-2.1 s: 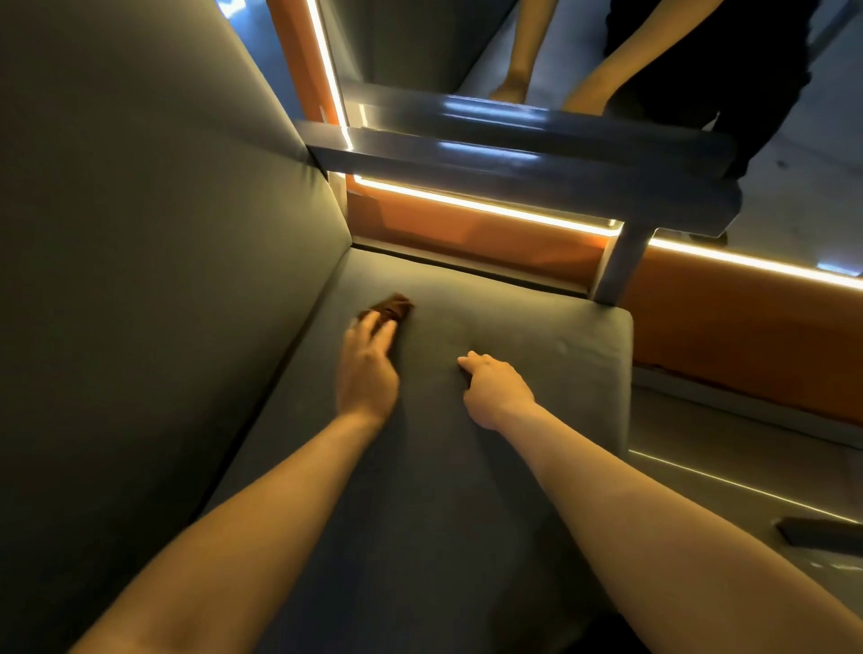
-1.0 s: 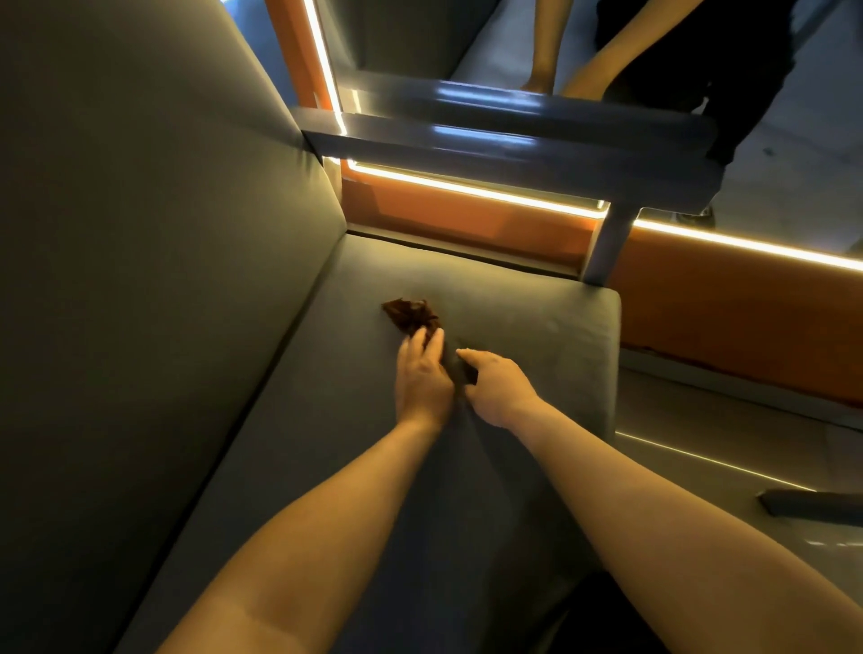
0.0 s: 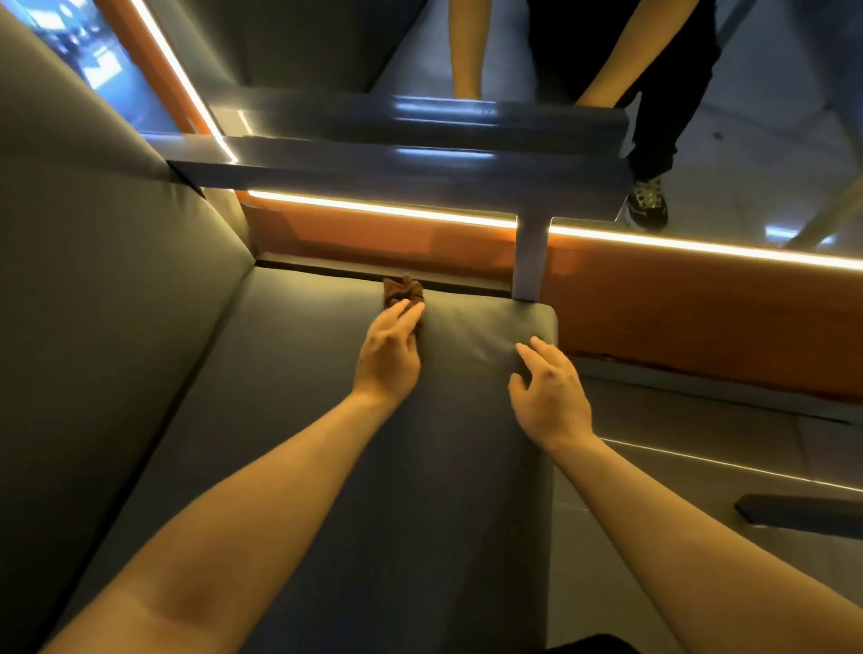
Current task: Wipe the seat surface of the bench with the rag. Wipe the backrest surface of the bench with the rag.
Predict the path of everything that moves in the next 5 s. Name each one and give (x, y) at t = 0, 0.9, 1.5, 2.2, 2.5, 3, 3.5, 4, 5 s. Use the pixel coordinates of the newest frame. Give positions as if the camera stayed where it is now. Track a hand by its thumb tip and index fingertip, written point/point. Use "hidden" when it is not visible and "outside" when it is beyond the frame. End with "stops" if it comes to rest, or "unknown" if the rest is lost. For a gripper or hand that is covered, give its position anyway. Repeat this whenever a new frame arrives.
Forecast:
dark brown rag: (403, 291) (580, 329) (574, 424) (507, 455) (545, 423) (559, 445) hidden hidden hidden
left hand: (402, 330)/(409, 301) (580, 376)/(591, 345) (571, 399)/(577, 392) (487, 413)/(489, 422) (522, 372)/(536, 397) (494, 326)/(512, 337) unknown
right hand: (515, 373)/(522, 341) (580, 381)/(573, 360) (587, 405)/(586, 385) (520, 433)/(528, 407) (550, 396)/(549, 385) (577, 334)/(562, 347) unknown

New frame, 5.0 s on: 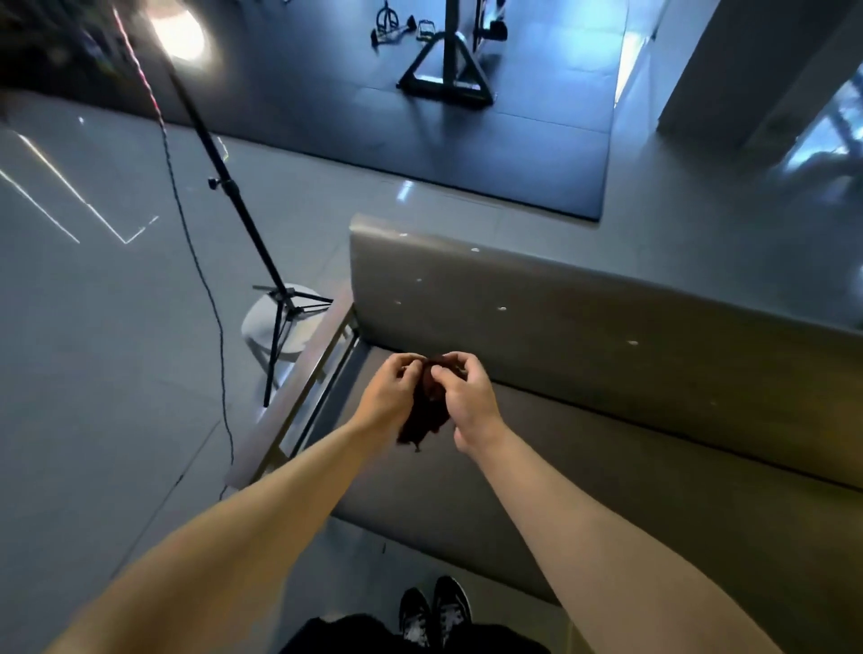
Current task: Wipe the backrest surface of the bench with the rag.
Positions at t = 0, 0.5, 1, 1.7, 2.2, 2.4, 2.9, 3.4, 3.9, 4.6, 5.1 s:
dark brown rag: (426, 402) (340, 336) (352, 274) (411, 226) (409, 243) (393, 224) (421, 226) (432, 235) (413, 228) (416, 230) (406, 224)
left hand: (420, 362)/(428, 363) (335, 319)/(349, 315) (339, 269)/(352, 258) (365, 242)/(371, 220) (364, 244)/(370, 219) (364, 246)/(370, 220) (365, 243)/(371, 220) (365, 241)/(371, 223) (366, 239)/(371, 223) (364, 245)/(371, 222) (362, 247)/(372, 222)
right hand: (436, 368)/(440, 361) (339, 317)/(355, 303) (370, 257)/(375, 251) (405, 229)/(417, 222) (416, 238)/(423, 229) (391, 231)/(395, 221) (421, 233)/(424, 224) (433, 240)/(437, 230) (414, 235)/(415, 225) (419, 235)/(421, 225) (411, 230)/(408, 218)

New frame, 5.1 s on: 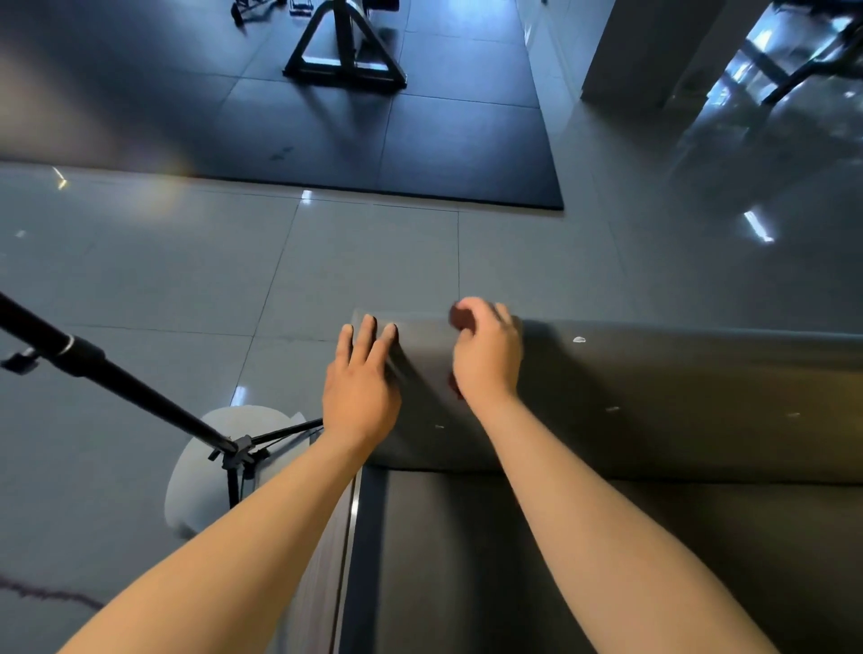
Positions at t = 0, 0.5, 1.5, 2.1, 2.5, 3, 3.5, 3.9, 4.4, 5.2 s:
dark brown rag: (460, 324) (418, 334) (420, 331) (439, 415) (427, 477) (437, 431) (446, 419) (437, 448) (432, 450) (430, 477)
left hand: (382, 374)/(388, 324) (381, 374)/(385, 321) (410, 352)/(387, 320) (441, 434)/(425, 414) (428, 474)/(411, 472) (450, 432)/(435, 423) (456, 421)/(441, 411) (444, 444)/(434, 438) (437, 443)/(427, 439) (429, 473)/(424, 471)
right hand: (474, 334)/(461, 311) (430, 329)/(419, 311) (422, 334)/(415, 319) (433, 416)/(423, 411) (460, 450)/(443, 441) (482, 427)/(476, 424) (482, 433)/(473, 426) (477, 435)/(480, 436) (478, 434)/(478, 435) (462, 448)/(468, 452)

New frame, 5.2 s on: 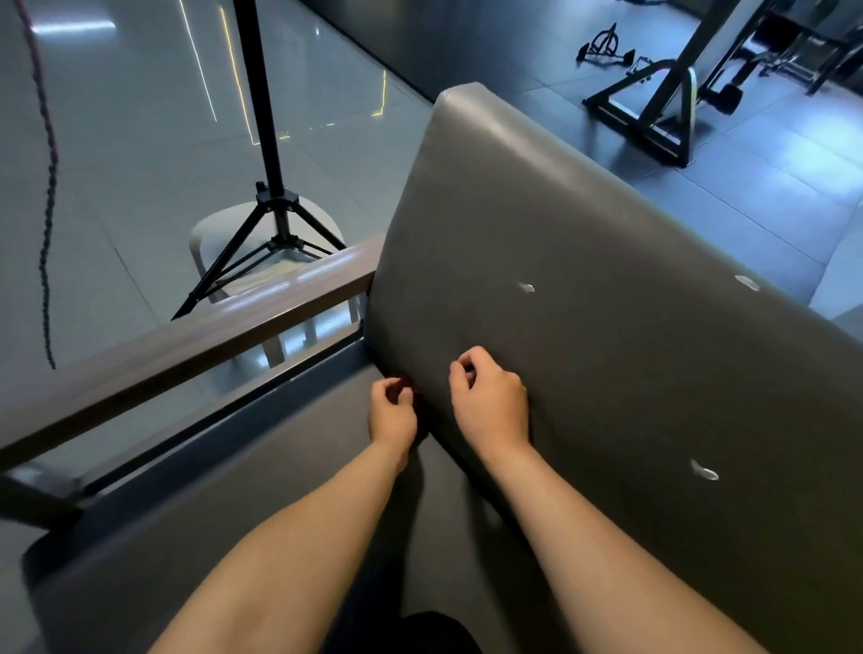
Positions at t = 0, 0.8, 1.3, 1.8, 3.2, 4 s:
dark brown rag: (401, 392) (487, 303) (508, 303) (534, 285) (504, 312) (510, 314)
left hand: (404, 387)/(401, 381) (499, 298)/(492, 283) (525, 312)/(523, 287) (547, 301)/(551, 270) (520, 328)/(523, 305) (519, 328)/(514, 306)
right hand: (455, 361)/(459, 374) (537, 333)/(524, 319) (623, 242)/(647, 176) (624, 244)/(651, 181) (616, 249)/(640, 194) (618, 273)/(643, 196)

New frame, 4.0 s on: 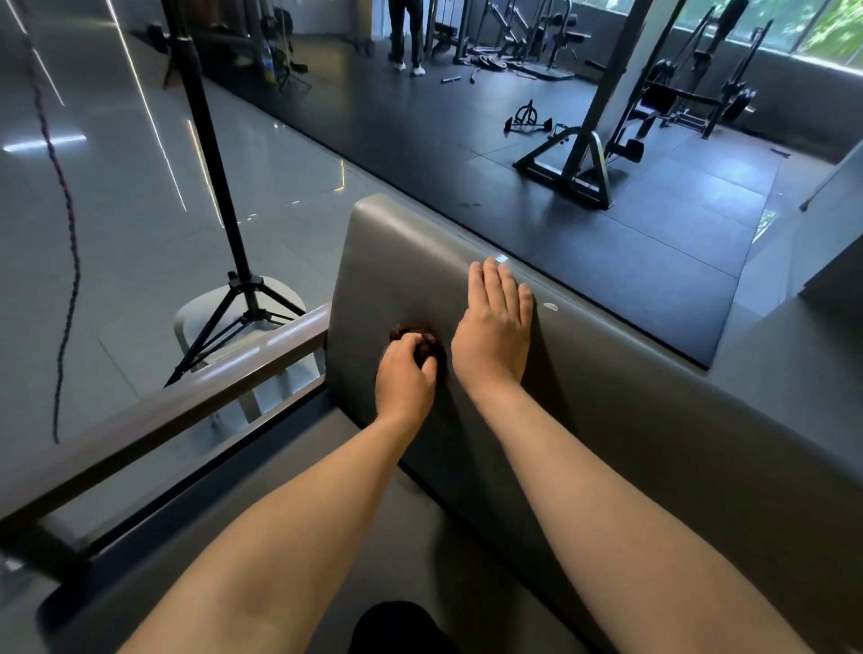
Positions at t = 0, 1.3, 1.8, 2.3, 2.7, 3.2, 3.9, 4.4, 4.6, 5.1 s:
dark brown rag: (423, 348) (423, 331) (432, 359) (602, 321) (539, 279) (610, 315) (598, 327) (561, 304) (588, 316) (579, 313)
left hand: (430, 357)/(427, 342) (432, 333)/(427, 320) (421, 348)/(422, 338) (503, 334)/(516, 275) (533, 343)/(528, 291) (533, 339)/(514, 282) (538, 337)/(510, 279) (516, 344)/(506, 283) stops
right hand: (481, 310)/(484, 260) (460, 346)/(455, 315) (438, 357)/(441, 324) (629, 321)/(627, 293) (527, 296)/(519, 279) (616, 337)/(609, 307) (606, 341)/(592, 323) (569, 318)/(547, 310) (592, 333)/(572, 319) (586, 330)/(565, 317)

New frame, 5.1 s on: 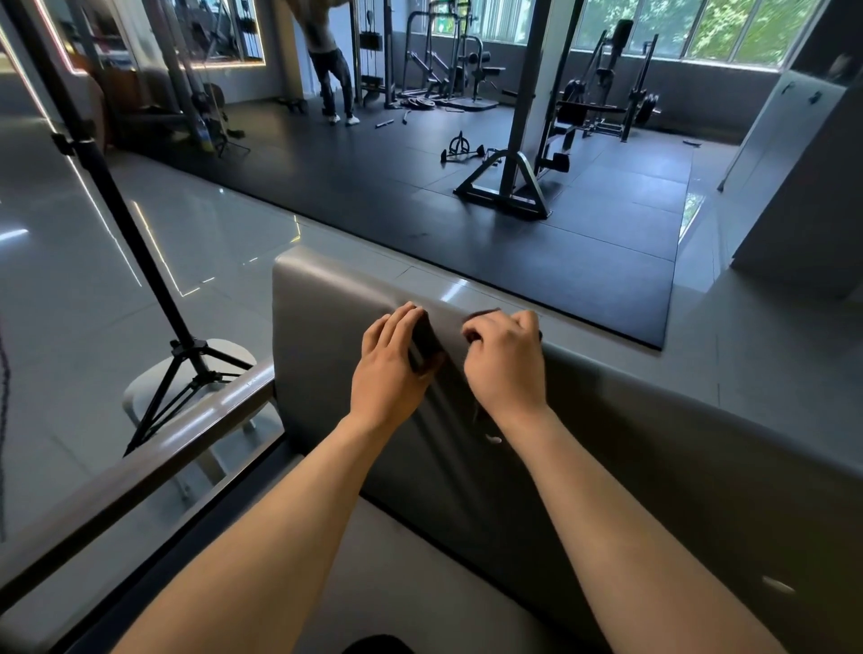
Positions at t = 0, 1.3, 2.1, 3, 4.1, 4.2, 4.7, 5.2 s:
dark brown rag: (480, 324) (369, 491) (354, 380) (373, 436) (419, 380) (409, 404) (466, 409) (531, 373)
left hand: (438, 359)/(416, 308) (375, 475)/(368, 450) (373, 398)/(359, 363) (397, 428)/(376, 412) (462, 393)/(444, 351) (455, 414)/(435, 375) (448, 380)/(445, 339) (476, 414)/(458, 344)
right hand: (488, 337)/(470, 329) (377, 474)/(358, 468) (388, 437)/(377, 424) (408, 417)/(400, 395) (487, 354)/(495, 320) (484, 353)/(494, 319) (471, 390)/(477, 351) (543, 384)/(545, 339)

